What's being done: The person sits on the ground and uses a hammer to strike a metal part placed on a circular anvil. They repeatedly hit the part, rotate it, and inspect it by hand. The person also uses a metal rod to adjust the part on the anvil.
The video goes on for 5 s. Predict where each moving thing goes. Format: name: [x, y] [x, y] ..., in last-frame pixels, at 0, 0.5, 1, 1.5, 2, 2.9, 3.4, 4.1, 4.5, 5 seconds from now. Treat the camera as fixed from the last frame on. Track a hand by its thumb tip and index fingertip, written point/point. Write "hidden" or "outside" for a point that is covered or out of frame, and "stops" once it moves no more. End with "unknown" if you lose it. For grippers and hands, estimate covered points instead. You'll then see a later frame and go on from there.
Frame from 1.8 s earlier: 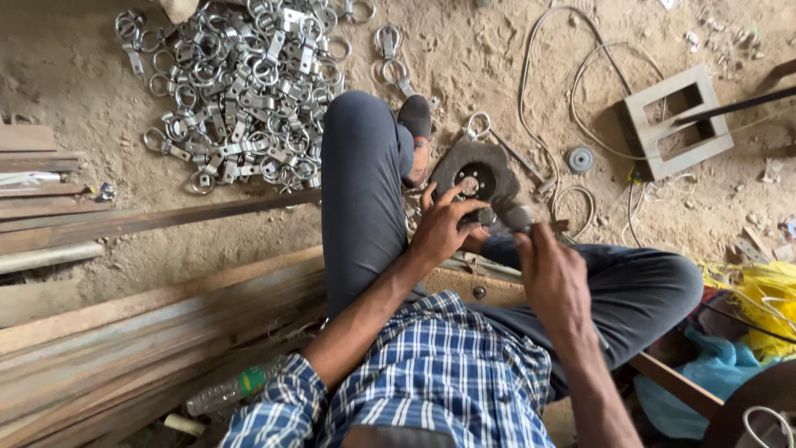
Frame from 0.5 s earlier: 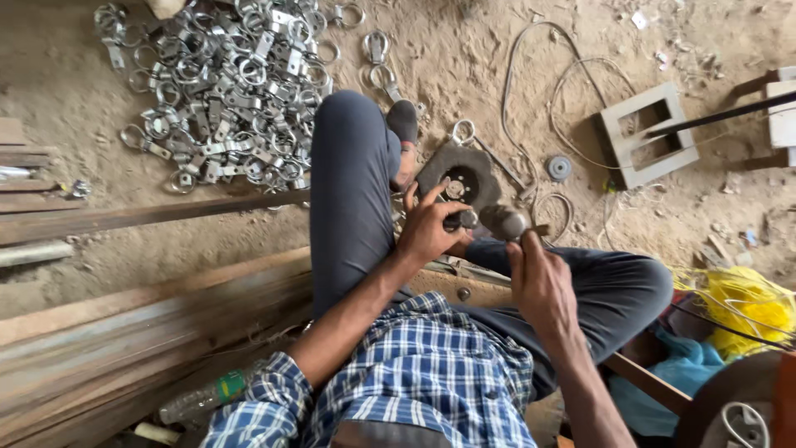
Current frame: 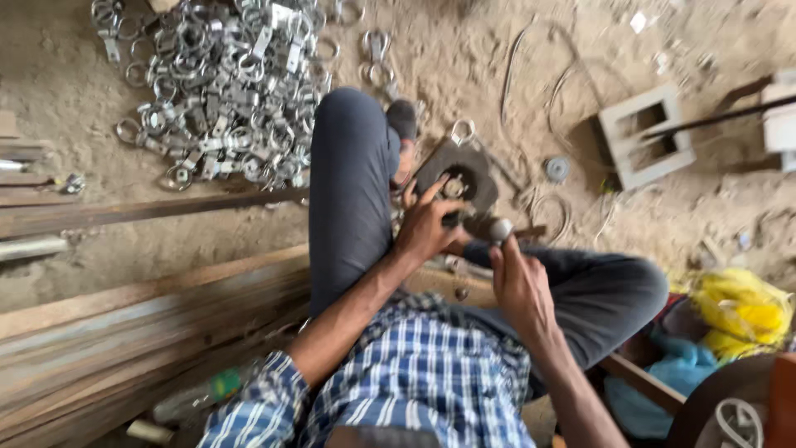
hammer: [495, 234] [580, 287] [719, 336] [538, 265] [569, 323] [556, 318] [557, 319] [510, 256] [497, 227] [499, 238]
short metal punch rod: [456, 218] [460, 218] [460, 220] [459, 225] [420, 226] [424, 227] [437, 220] [462, 219] [461, 222] [468, 219]
left hand: [466, 231]/[465, 208] [461, 231]/[466, 212] [463, 232]/[463, 212] [469, 235]/[443, 178] [438, 241]/[395, 189] [444, 239]/[390, 193] [453, 236]/[400, 179] [465, 227]/[473, 210] [473, 230]/[476, 215] [474, 236]/[475, 213]
right hand: [496, 256]/[503, 247] [521, 268]/[528, 263] [542, 265]/[551, 250] [533, 286]/[523, 305] [555, 332]/[541, 346] [538, 326]/[529, 341] [542, 329]/[529, 333] [501, 295]/[495, 311] [500, 262]/[507, 255] [505, 281]/[507, 286]

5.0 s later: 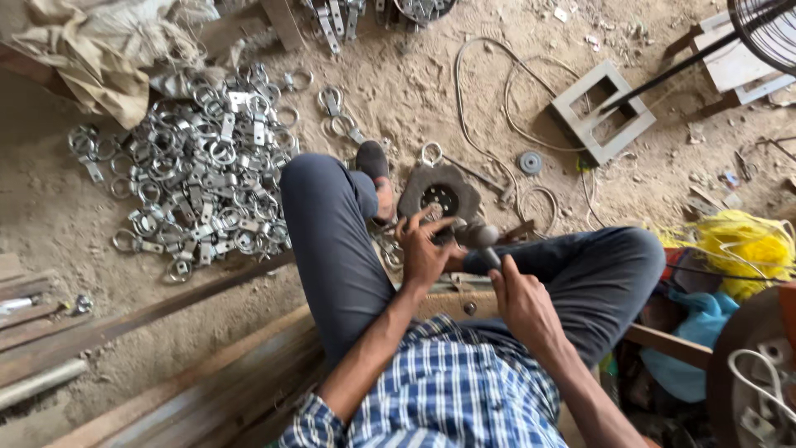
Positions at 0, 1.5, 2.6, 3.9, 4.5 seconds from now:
hammer: [481, 240] [536, 216] [557, 274] [480, 227] [518, 215]
short metal punch rod: [449, 231] [442, 232] [426, 235] [461, 224] [451, 229]
left hand: [459, 245]/[454, 224] [448, 241]/[442, 222] [440, 217]/[440, 242] [469, 245]/[466, 218] [462, 242]/[457, 228]
right hand: [499, 278]/[503, 282] [548, 255]/[549, 251] [557, 306]/[536, 317] [496, 263]/[506, 266] [525, 258]/[523, 256]

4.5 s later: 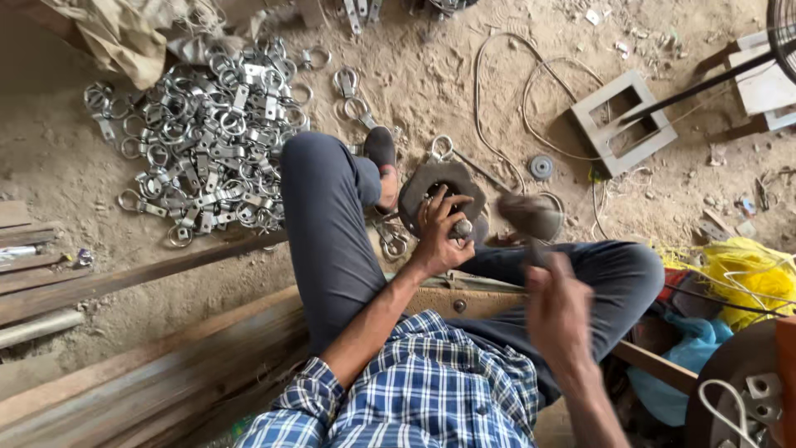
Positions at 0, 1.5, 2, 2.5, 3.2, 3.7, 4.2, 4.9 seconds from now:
hammer: [532, 224] [475, 243] [536, 253] [563, 291] stops
short metal punch rod: [460, 229] hidden [429, 230] [440, 254] [454, 285] [447, 315] stops
left hand: [471, 244]/[467, 229] [402, 208]/[428, 201] [447, 234]/[437, 218] [415, 289]/[434, 269] [436, 295]/[449, 273] [431, 250]/[432, 227] stops
right hand: [534, 269]/[532, 266] [497, 266]/[476, 281] [546, 287]/[525, 300] [561, 326]/[541, 331] [561, 323]/[536, 330] [563, 322]/[536, 331] stops

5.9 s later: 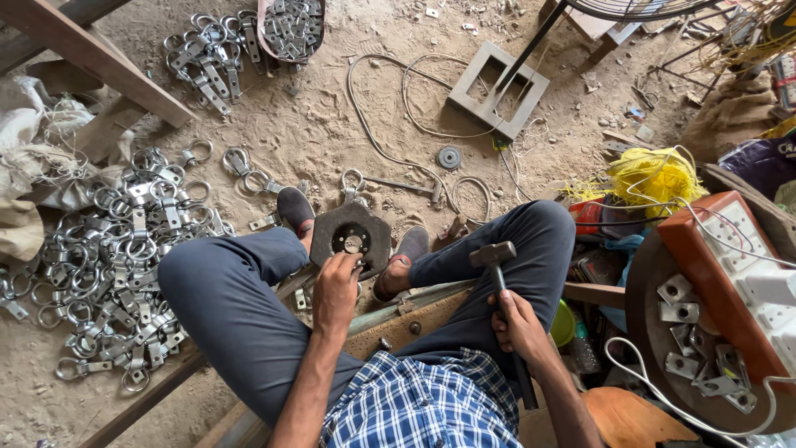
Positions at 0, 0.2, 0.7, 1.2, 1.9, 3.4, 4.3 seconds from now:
hammer: [494, 261] [494, 261] [491, 259] [390, 257] [359, 259] [376, 242] [370, 245]
small metal part: [357, 265] [359, 266] [359, 262] [364, 262] hidden [370, 251] [369, 249]
left hand: [359, 270]/[359, 254] [361, 270]/[362, 255] [368, 279]/[350, 245] [372, 284]/[358, 254] [375, 273]/[365, 261] [375, 265]/[363, 241] [375, 262]/[361, 240]
right hand: [506, 290]/[490, 306] [505, 290]/[489, 304] [492, 291]/[486, 306] [415, 300]/[410, 255] [400, 290]/[371, 256] [405, 273]/[384, 243] [399, 274]/[377, 244]

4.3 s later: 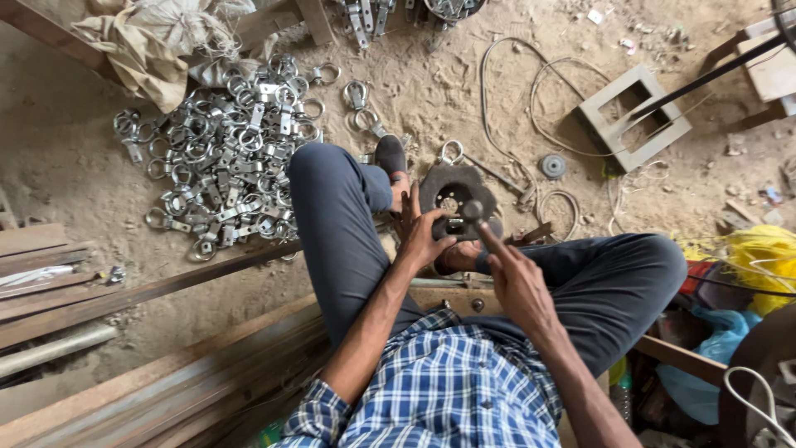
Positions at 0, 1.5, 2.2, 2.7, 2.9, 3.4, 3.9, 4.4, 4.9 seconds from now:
hammer: [475, 217] [493, 215] [542, 229] [467, 136] [479, 102] [477, 104] [505, 160] [505, 204] [518, 217]
small metal part: [455, 224] [450, 221] [456, 160] [459, 165] [458, 169] [460, 167] [453, 168] [440, 176] [442, 178]
left hand: [455, 238]/[452, 212] [455, 237]/[450, 206] [460, 187]/[448, 149] [455, 191]/[453, 156] [454, 192]/[453, 158] [454, 192]/[453, 158] [460, 178]/[453, 159] [443, 189]/[446, 169] [446, 186]/[449, 167]
right hand: [490, 255]/[482, 218] [503, 248]/[505, 213] [543, 274]/[550, 238] [486, 166]/[475, 143] [501, 140]/[492, 109] [499, 146]/[489, 116] [519, 202]/[517, 172] [507, 243]/[515, 210] [515, 255]/[527, 222]

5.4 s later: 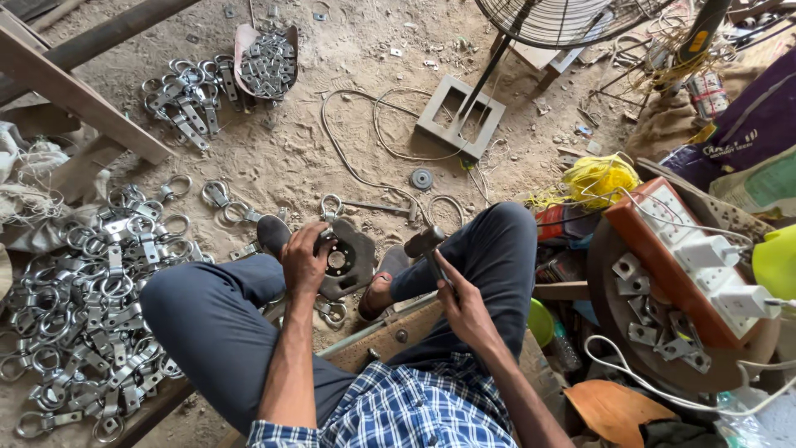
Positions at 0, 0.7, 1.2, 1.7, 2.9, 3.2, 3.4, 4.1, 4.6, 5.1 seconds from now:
hammer: [427, 246] [453, 250] [439, 256] [388, 252] [363, 248] [369, 233] [373, 237] [355, 254] [436, 257] [433, 251]
small metal part: [327, 235] [347, 268] [342, 268] [349, 267] [350, 263] [353, 259] [351, 259] [351, 264] [327, 243] [315, 222]
left hand: [335, 241]/[325, 225] [355, 276]/[347, 255] [348, 272]/[342, 257] [359, 287]/[342, 262] [363, 275]/[344, 253] [362, 277]/[342, 254] [360, 276]/[342, 255] [362, 275]/[338, 248] [331, 244]/[325, 238] [332, 238]/[306, 214]
right hand: [439, 283]/[436, 250] [460, 288]/[462, 259] [451, 292]/[448, 261] [404, 290]/[396, 253] [387, 284]/[369, 255] [393, 268]/[378, 240] [392, 272]/[377, 246] [391, 282]/[363, 252] [455, 297]/[447, 261] [446, 288]/[440, 251]

